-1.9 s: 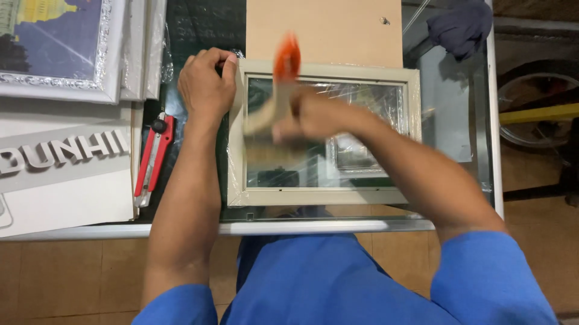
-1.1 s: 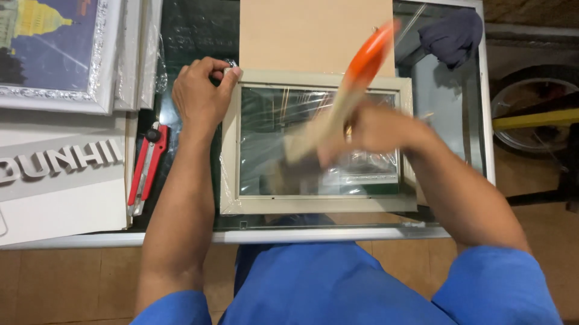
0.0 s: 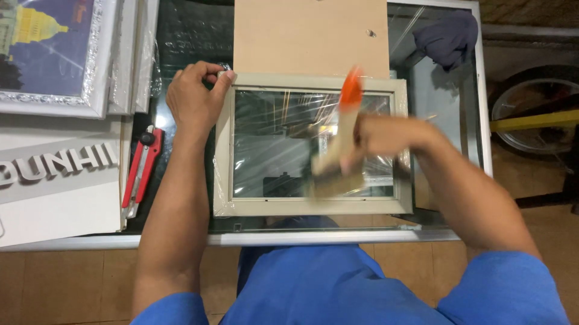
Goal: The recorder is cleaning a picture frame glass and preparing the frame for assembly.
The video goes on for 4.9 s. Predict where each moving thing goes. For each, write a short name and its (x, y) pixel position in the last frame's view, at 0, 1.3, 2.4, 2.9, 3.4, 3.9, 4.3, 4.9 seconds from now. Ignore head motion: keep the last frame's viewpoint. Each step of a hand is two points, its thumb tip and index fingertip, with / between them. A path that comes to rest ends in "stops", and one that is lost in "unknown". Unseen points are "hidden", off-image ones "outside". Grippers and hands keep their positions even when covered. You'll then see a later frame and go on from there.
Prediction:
wide paintbrush with orange-tipped handle: (344, 140) (401, 158) (208, 74) (363, 116) (221, 84) (274, 108) (292, 105) (186, 143)
left hand: (229, 75)/(219, 76) (264, 86)/(250, 53) (221, 73)/(222, 70) (369, 124)/(374, 120) (251, 93)/(250, 86) (277, 113)/(281, 109) (307, 118)/(311, 109) (206, 151)/(212, 150)
right hand: (350, 164)/(343, 147) (397, 189)/(390, 157) (405, 79)/(401, 61) (426, 78)/(407, 60) (406, 79)/(398, 64) stops

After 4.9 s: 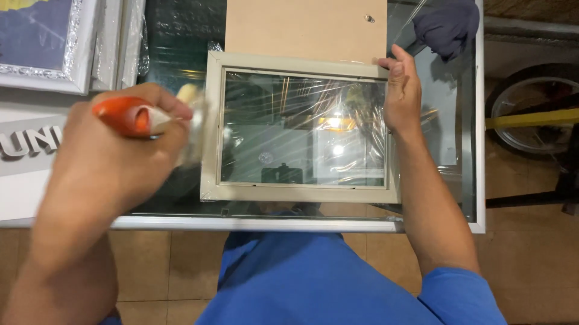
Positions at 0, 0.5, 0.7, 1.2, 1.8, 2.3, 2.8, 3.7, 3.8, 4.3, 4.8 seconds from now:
wide paintbrush with orange-tipped handle: (161, 120) (295, 148) (160, 109) (240, 22) (289, 5) (324, 2) (348, 21) (364, 121) (385, 52) (407, 47) (393, 63)
left hand: (183, 130)/(190, 129) (303, 148)/(307, 151) (178, 129)/(178, 104) (245, 41)/(237, 30) (296, 16)/(285, 17) (332, 33)/(326, 10) (344, 42)/(341, 36) (367, 129)/(359, 117) (379, 63)/(388, 49) (401, 59)/(395, 55) (379, 85)/(388, 70)
right hand: (399, 64)/(394, 49) (403, 64)/(394, 48) (399, 65)/(393, 49) (398, 66)/(393, 50) (396, 68)/(393, 51) (396, 67)/(391, 51) (396, 68)/(392, 51) (439, 64)/(407, 42) (442, 63)/(406, 39) (455, 62)/(405, 36) (442, 64)/(408, 38)

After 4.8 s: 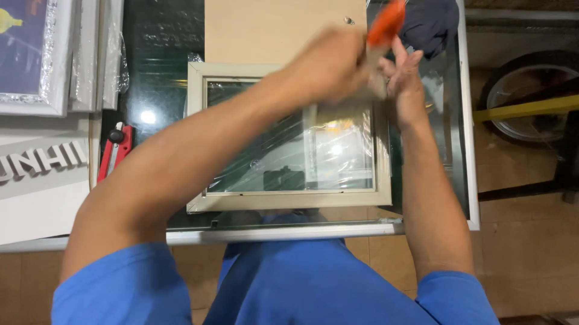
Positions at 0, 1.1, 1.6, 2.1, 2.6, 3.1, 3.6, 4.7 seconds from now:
wide paintbrush with orange-tipped handle: (371, 60) (285, 2) (266, 20) (251, 38) (282, 108) (220, 181) (271, 90) (422, 116)
left hand: (359, 83)/(366, 67) (302, 26)/(293, 12) (273, 41)/(265, 25) (249, 60)/(251, 48) (272, 101)/(269, 70) (184, 63)/(182, 56) (195, 63)/(187, 66) (189, 57)/(184, 67)
right hand: (420, 57)/(388, 34) (374, 72)/(369, 54) (376, 75)/(378, 50) (371, 81)/(378, 53) (287, 145)/(282, 107) (205, 182)/(189, 162) (247, 95)/(240, 61) (395, 122)/(391, 97)

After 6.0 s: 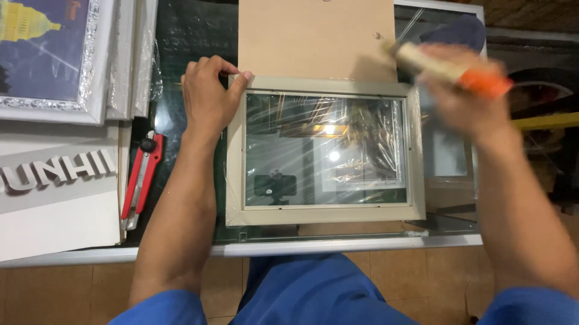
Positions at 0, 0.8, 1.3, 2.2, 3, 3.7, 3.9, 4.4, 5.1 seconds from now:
wide paintbrush with orange-tipped handle: (439, 68) (314, 161) (268, 73) (393, 89) (383, 144) (378, 194) (493, 186) (385, 211) (336, 189)
left hand: (246, 77)/(234, 79) (239, 73)/(232, 76) (230, 71)/(226, 67) (235, 71)/(231, 74) stops
right hand: (423, 81)/(421, 57) (308, 165)/(284, 139) (267, 88)/(255, 74) (373, 91)/(373, 70) (366, 148)/(359, 127) (359, 196)/(347, 175) (466, 185)/(469, 150) (386, 218)/(365, 201) (341, 200)/(311, 190)

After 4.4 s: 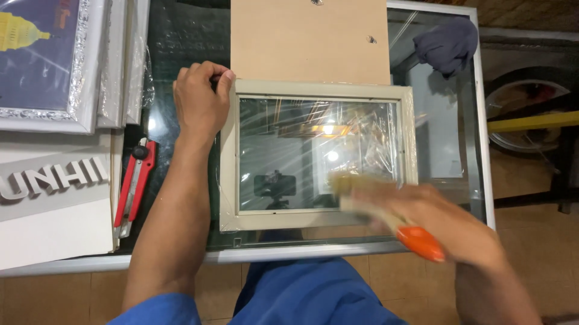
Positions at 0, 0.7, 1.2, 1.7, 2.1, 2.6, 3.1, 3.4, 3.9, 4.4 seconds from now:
wide paintbrush with orange-tipped handle: (380, 213) (332, 193) (297, 232) (272, 246) (290, 105) (434, 113) (373, 168) (419, 169) (404, 183) (337, 130)
right hand: (381, 220)/(361, 204) (337, 204)/(307, 193) (323, 240)/(280, 226) (276, 253)/(254, 237) (280, 106)/(277, 90) (413, 121)/(413, 107) (358, 171)/(351, 154) (395, 173)/(393, 156) (394, 188)/(386, 166) (322, 131)/(322, 107)

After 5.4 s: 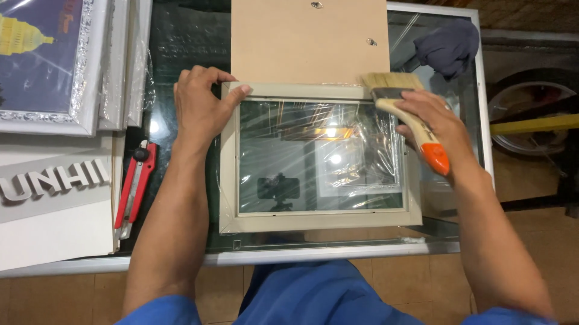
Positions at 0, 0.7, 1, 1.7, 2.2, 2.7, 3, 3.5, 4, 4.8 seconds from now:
wide paintbrush with orange-tipped handle: (409, 117) (419, 112) (351, 167) (303, 210) (257, 117) (277, 182) (335, 193) (409, 149) (393, 119) (364, 119)
left hand: (247, 90)/(231, 85) (248, 89)/(231, 87) (248, 93)/(233, 87) (243, 91)/(235, 86) (218, 85)/(222, 67) (227, 82)/(226, 75) (235, 85)/(233, 83) stops
right hand: (397, 133)/(399, 106) (395, 123)/(390, 106) (347, 180)/(337, 158) (304, 206)/(290, 185) (256, 122)/(243, 106) (256, 207)/(238, 170) (320, 200)/(305, 178) (376, 157)/(375, 132) (375, 127)/(368, 104) (345, 127)/(342, 104)

